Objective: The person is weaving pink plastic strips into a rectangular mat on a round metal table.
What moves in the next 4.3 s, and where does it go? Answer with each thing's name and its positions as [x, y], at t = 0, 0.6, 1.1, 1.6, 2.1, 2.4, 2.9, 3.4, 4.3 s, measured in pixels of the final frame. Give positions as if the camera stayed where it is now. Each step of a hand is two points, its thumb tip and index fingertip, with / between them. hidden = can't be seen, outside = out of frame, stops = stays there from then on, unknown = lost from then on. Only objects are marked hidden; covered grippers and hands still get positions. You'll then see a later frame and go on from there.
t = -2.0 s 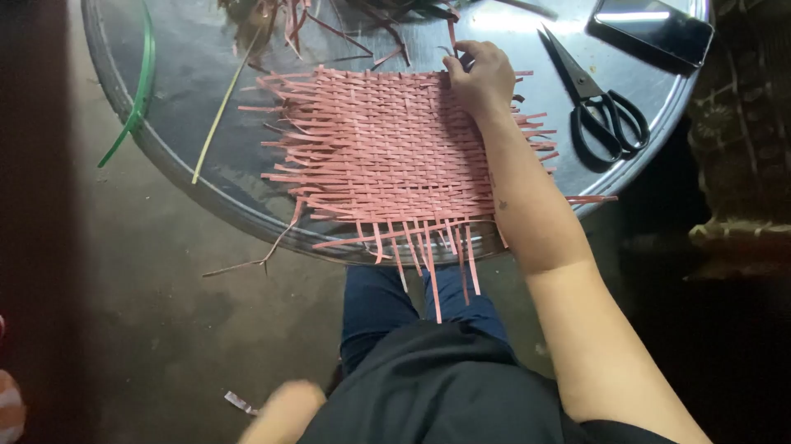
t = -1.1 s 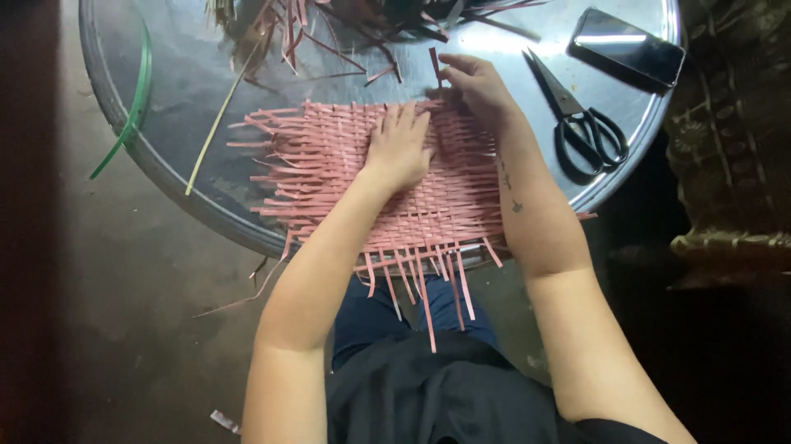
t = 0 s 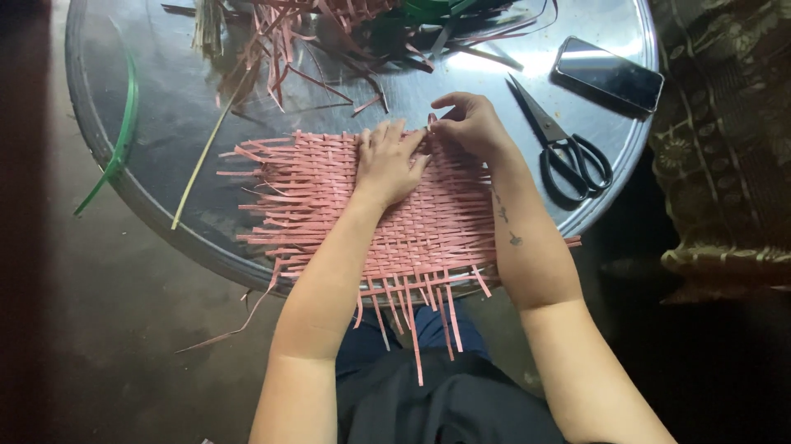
right hand: [428, 129]/[426, 108] [428, 125]/[431, 125] [427, 125]/[432, 115] [425, 128]/[425, 114] [425, 131]/[422, 112] [428, 136]/[425, 116] stops

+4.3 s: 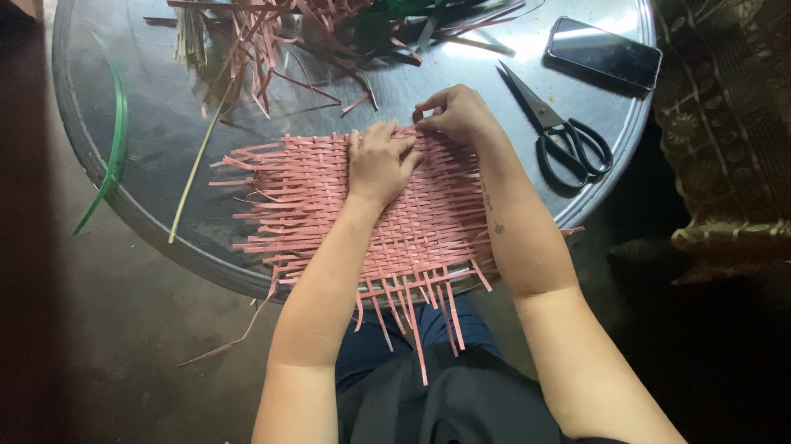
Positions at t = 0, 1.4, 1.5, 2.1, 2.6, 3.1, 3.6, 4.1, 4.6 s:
left hand: [421, 154]/[415, 143] [418, 156]/[415, 146] [419, 155]/[415, 149] [411, 134]/[404, 144] [407, 145]/[407, 149] stops

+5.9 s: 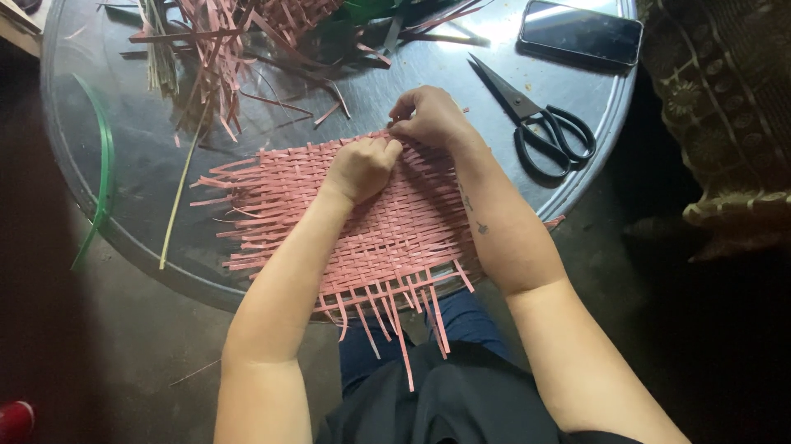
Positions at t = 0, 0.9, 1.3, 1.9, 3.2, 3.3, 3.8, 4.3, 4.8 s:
left hand: [384, 156]/[387, 158] [385, 155]/[384, 156] [390, 151]/[382, 156] [387, 151]/[382, 155] [392, 162]/[390, 154] [393, 162]/[391, 152] [391, 161]/[390, 154] [391, 161]/[390, 154] [391, 161]/[384, 136]

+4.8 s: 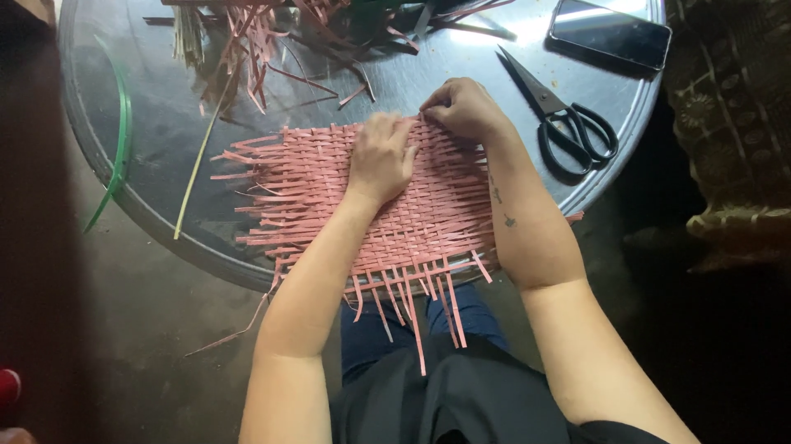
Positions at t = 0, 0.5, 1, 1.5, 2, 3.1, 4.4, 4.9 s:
left hand: [416, 148]/[412, 122] [414, 148]/[407, 119] [410, 145]/[411, 125] [417, 153]/[428, 126] [418, 149]/[425, 132] [442, 208]/[429, 167] [426, 279]/[432, 241] [425, 269]/[429, 243]
right hand: [427, 113]/[420, 116] [413, 117]/[414, 118] [410, 120]/[412, 121] [451, 87]/[452, 72] [480, 300]/[457, 296] [453, 284]/[446, 282] [455, 285]/[447, 281] [451, 295]/[447, 290]

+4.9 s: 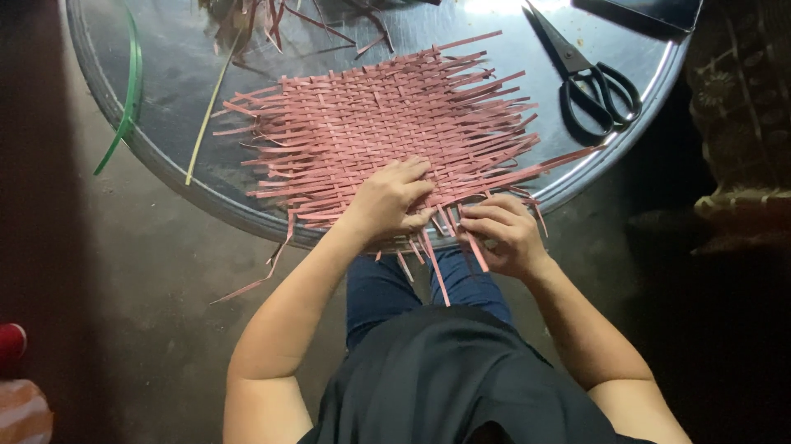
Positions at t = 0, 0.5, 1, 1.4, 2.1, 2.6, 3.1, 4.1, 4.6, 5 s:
pink woven plastic mat: [383, 138] [376, 148] [376, 148] [384, 143] [346, 150] [347, 155] [332, 153] [342, 153] [371, 148] [361, 139]
left hand: [433, 214]/[435, 188] [276, 254]/[276, 258] [273, 319]/[250, 317] [264, 340]/[273, 300] [240, 190]/[246, 184] [277, 150]/[286, 147] [259, 125]/[264, 119] [234, 80]/[235, 63] [226, 230]/[236, 232] [338, 276]/[337, 264]
right hand: [463, 231]/[459, 226] [488, 268]/[479, 223] [388, 263]/[374, 214] [440, 263]/[426, 203] [350, 288]/[343, 277] [266, 279]/[265, 264] [288, 258]/[289, 258] [340, 282]/[354, 248] [424, 201]/[464, 169] [434, 206]/[448, 194]

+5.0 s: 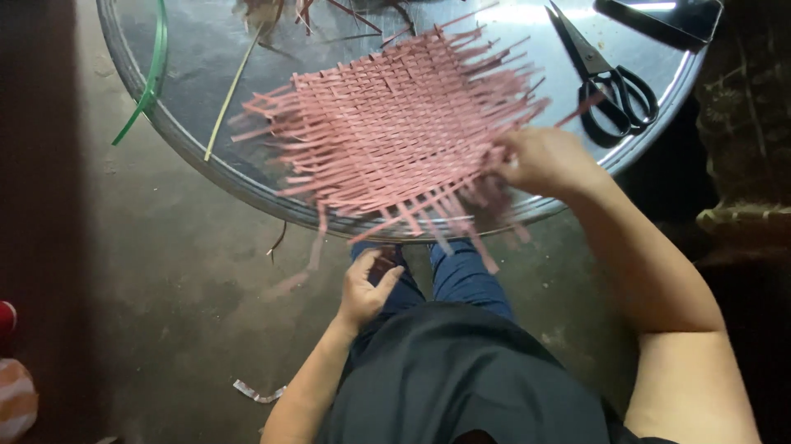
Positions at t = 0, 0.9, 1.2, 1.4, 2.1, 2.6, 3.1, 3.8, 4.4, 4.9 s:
pink woven plastic mat: [393, 123] [402, 131] [412, 130] [412, 99] [444, 106] [444, 145] [437, 143] [440, 150] stops
left hand: [402, 265]/[396, 255] [415, 271]/[410, 258] [384, 289]/[380, 278] [363, 294]/[361, 283] [388, 152]/[372, 141] [434, 103]/[418, 82] [424, 98]/[394, 61] [418, 97]/[401, 63] [423, 94]/[406, 85] [368, 70]/[371, 48]
right hand: [482, 168]/[488, 155] [385, 94]/[380, 56] [407, 74]/[411, 70] [443, 19]/[448, 22] [513, 72]/[512, 71] [512, 95]/[510, 69] [446, 79]/[450, 40] [448, 81]/[451, 48] [438, 76]/[432, 62] [424, 93]/[412, 72]

